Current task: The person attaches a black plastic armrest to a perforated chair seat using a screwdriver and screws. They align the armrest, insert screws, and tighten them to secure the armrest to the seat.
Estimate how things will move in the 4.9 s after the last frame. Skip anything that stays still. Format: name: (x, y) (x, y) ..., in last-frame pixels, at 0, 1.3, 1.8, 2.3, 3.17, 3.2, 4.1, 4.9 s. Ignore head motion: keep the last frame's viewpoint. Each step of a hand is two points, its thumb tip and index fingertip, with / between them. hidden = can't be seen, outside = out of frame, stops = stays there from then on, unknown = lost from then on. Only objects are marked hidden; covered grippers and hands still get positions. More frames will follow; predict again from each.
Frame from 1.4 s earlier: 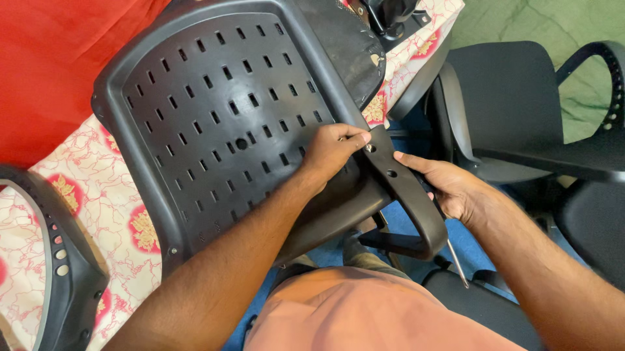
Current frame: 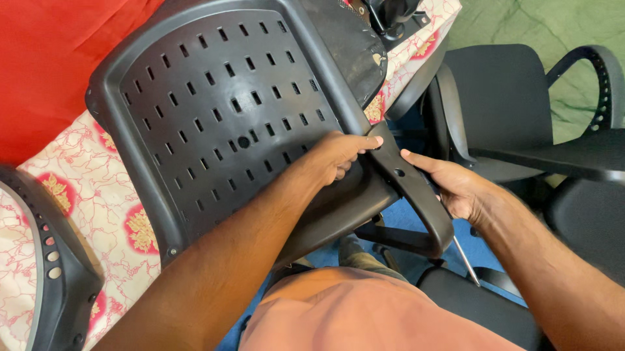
black perforated chair seat: (241, 130) (232, 134) (235, 132) (226, 138) stops
black plastic armrest: (418, 195) (427, 190) (427, 192) (434, 188) (446, 183) (446, 183) (437, 184) (435, 176)
black-handled screwdriver: (453, 237) (464, 225) (458, 244) (454, 236) (464, 225) (464, 225) (457, 231) (450, 219)
left hand: (379, 141)/(363, 152) (380, 140)/(366, 148) (379, 145)/(362, 151) (384, 145)/(377, 144) (377, 143)/(378, 143) (378, 144)/(378, 143) (373, 145)/(373, 146) (377, 140)/(367, 138)
right hand: (406, 153)/(400, 176) (408, 150)/(409, 174) (409, 154)/(408, 180) (415, 153)/(413, 174) (419, 150)/(416, 175) (419, 151)/(415, 175) (416, 152)/(411, 175) (411, 148)/(401, 164)

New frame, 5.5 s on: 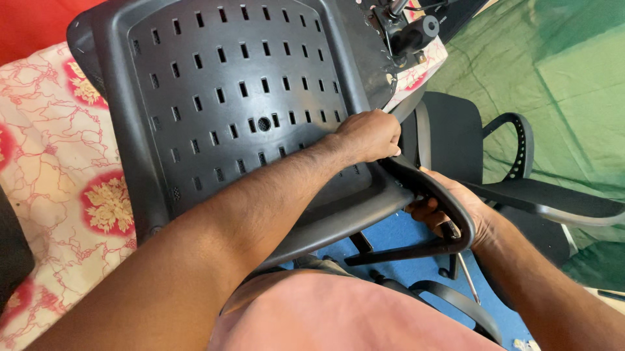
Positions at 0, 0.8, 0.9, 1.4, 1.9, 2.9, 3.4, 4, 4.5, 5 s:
black perforated chair seat: (251, 111) (251, 111) (251, 111) (253, 109) (264, 107) (307, 118) (297, 121) (297, 118) stops
black plastic armrest: (445, 197) (442, 194) (442, 194) (431, 197) (420, 214) (415, 212) (415, 215) (419, 219) stops
black-handled screwdriver: (453, 239) (452, 238) (452, 238) (450, 254) (442, 264) (437, 236) (437, 240) (492, 193) (501, 153) (471, 145)
metal screw: hidden hidden hidden (392, 157) (388, 164) (410, 173) stops
left hand: (394, 154)/(385, 149) (396, 153)/(388, 149) (395, 153)/(389, 150) (397, 158)/(377, 144) (394, 167)/(378, 162) (407, 216)/(400, 250) (409, 186)/(418, 199) (413, 193)/(407, 199) (418, 194)/(411, 203) (418, 196)/(409, 204)
right hand: (424, 167)/(408, 191) (424, 166)/(415, 185) (424, 166)/(415, 186) (421, 170)/(413, 189) (424, 183)/(412, 198) (421, 184)/(420, 198) (419, 189)/(407, 208) (503, 160)/(503, 142) (507, 133)/(534, 91) (475, 130)/(488, 93)

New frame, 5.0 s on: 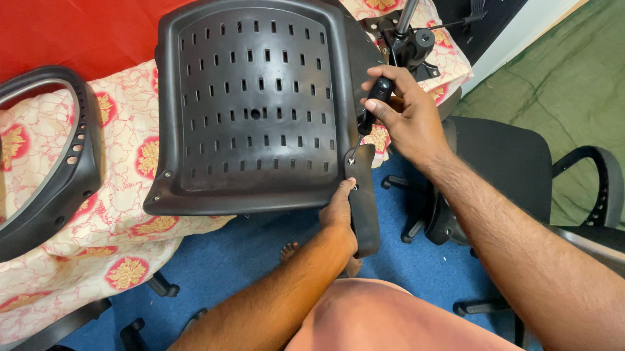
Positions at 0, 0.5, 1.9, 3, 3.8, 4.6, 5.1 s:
black-handled screwdriver: (368, 120) (362, 127) (367, 133) (358, 135) (363, 134) (365, 132) (360, 134)
left hand: (353, 179)/(356, 191) (354, 181)/(358, 193) (336, 171)/(341, 202) stops
right hand: (368, 106)/(371, 73) (370, 115)/(364, 88) (367, 123)/(382, 101) (359, 130)/(370, 110) (363, 125)/(379, 107) (373, 127)/(382, 103) (363, 123)/(375, 107)

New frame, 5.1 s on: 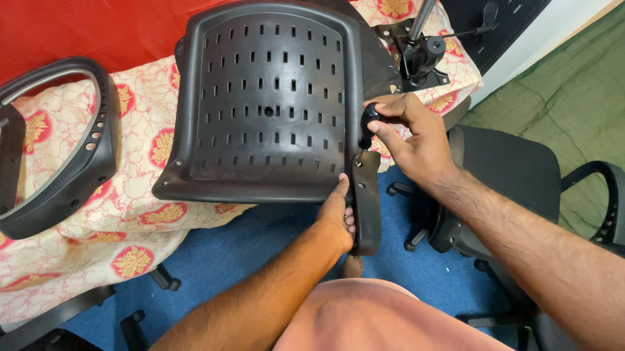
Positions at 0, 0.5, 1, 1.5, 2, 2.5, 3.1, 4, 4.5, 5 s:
black perforated chair seat: (269, 104) (268, 105) (266, 106) (268, 105) (266, 101) (262, 98) (256, 91) (246, 75) (240, 65) (240, 65)
black plastic armrest: (366, 205) (366, 206) (364, 207) (365, 205) (363, 204) (357, 201) (345, 205) (297, 209) (295, 203) (295, 203)
black-handled screwdriver: (366, 137) (373, 135) (371, 141) (364, 140) (363, 138) (420, 153) (386, 173) (354, 186) (355, 195) (316, 168)
metal screw: (358, 164) (358, 164) (356, 165) (357, 164) (355, 162) (338, 163) stops
handful of metal screws: hidden hidden hidden hidden hidden hidden hidden (214, 210) (220, 203) (272, 127)
left hand: (343, 172)/(345, 203) (342, 172)/(345, 203) (341, 175)/(346, 204) (343, 174)/(345, 203) (338, 172)/(349, 189) (276, 168)/(295, 188) (254, 171)/(249, 182) (217, 152)/(228, 169) (220, 168)/(222, 182) (268, 109)/(276, 100)
right hand: (370, 127)/(382, 111) (378, 120)/(397, 103) (371, 136)/(387, 115) (375, 136)/(374, 117) (354, 129)/(378, 109) (421, 106)/(420, 105) (350, 147)/(355, 146) (345, 142)/(349, 142) (342, 145)/(350, 145) (271, 166)/(283, 148)

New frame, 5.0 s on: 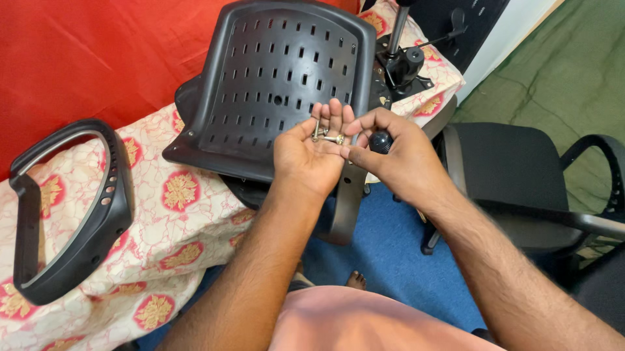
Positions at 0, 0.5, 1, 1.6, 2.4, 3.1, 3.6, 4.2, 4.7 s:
black plastic armrest: (348, 200) (348, 200) (348, 200) (340, 194) (336, 194) stops
black-handled screwdriver: (381, 144) (371, 153) (360, 128) (366, 237) (361, 239) (361, 240) (364, 230) (361, 224) (365, 223)
metal screw: (334, 139) (318, 116) (326, 124) (319, 148) (329, 157) (341, 164) (339, 174) stops
handful of metal screws: (318, 132) (291, 122) hidden hidden hidden hidden hidden hidden hidden
left hand: (312, 117)/(318, 107) (296, 93)/(305, 97) (329, 142)/(329, 141) (320, 158)/(317, 158) (329, 166)/(329, 165) (338, 173)/(341, 175) (335, 181)/(339, 179) (327, 171)/(330, 164) (316, 197)/(330, 176)
right hand: (342, 152)/(347, 136) (334, 125)/(335, 122) (331, 130)/(335, 122) (349, 184)/(345, 195) (346, 187)/(342, 196) (344, 184)/(340, 196) (347, 173)/(351, 182) (338, 173)/(342, 182) (341, 171)/(344, 180)

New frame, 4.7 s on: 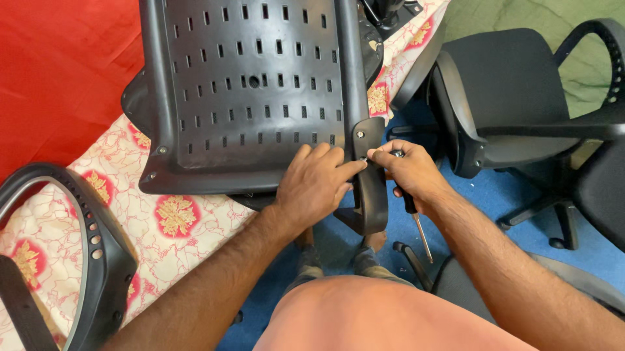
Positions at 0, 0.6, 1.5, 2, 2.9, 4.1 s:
black-handled screwdriver: (410, 204) (410, 202) (390, 164) (431, 118) (396, 129) (383, 146)
left hand: (351, 189)/(363, 163) (350, 189)/(365, 175) (351, 191)/(364, 178) (348, 192)/(363, 179) stops
right hand: (370, 152)/(374, 160) (369, 152)/(373, 160) (363, 166)/(371, 165) (435, 91)/(439, 55) (402, 115)/(413, 75) (389, 150)/(398, 116)

